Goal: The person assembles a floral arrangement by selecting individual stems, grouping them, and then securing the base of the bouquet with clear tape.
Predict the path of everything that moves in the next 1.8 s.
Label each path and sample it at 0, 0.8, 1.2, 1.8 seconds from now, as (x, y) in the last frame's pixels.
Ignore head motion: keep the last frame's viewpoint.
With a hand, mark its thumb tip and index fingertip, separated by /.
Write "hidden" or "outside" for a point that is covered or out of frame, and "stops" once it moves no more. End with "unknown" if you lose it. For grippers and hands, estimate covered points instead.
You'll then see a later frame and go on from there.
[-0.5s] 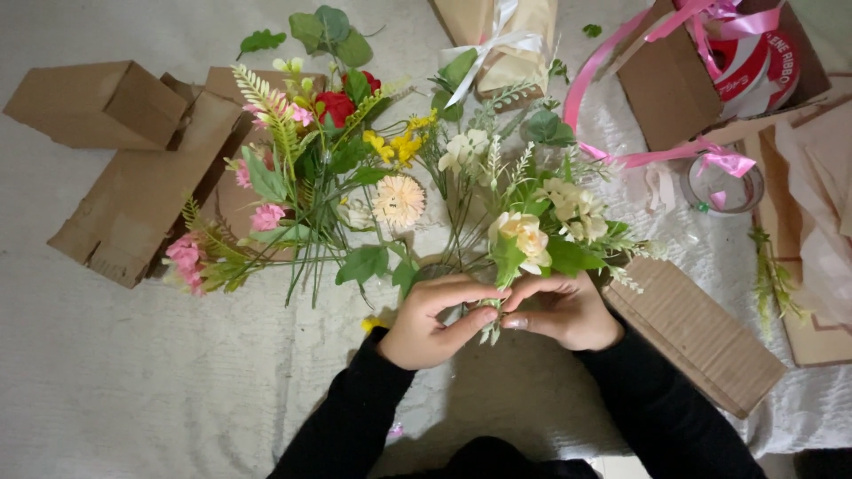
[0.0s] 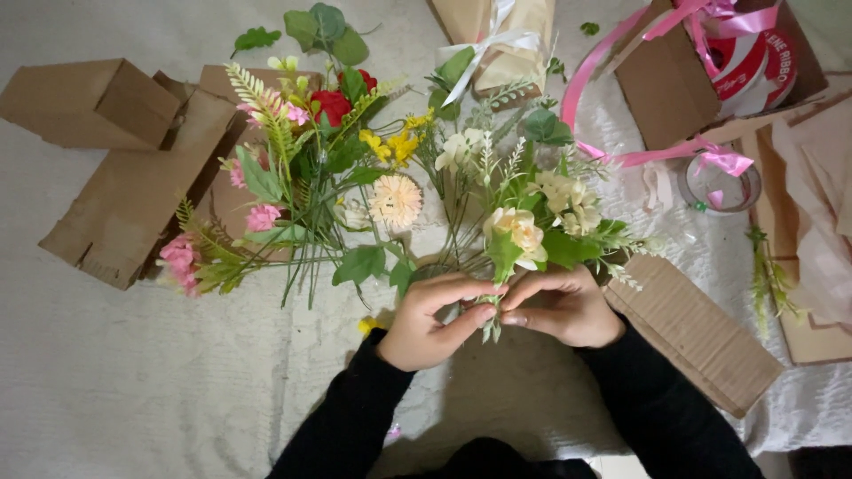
right hand: (497, 326)/(500, 314) (506, 310)/(502, 301) (504, 314)/(504, 302) (520, 317)/(506, 299)

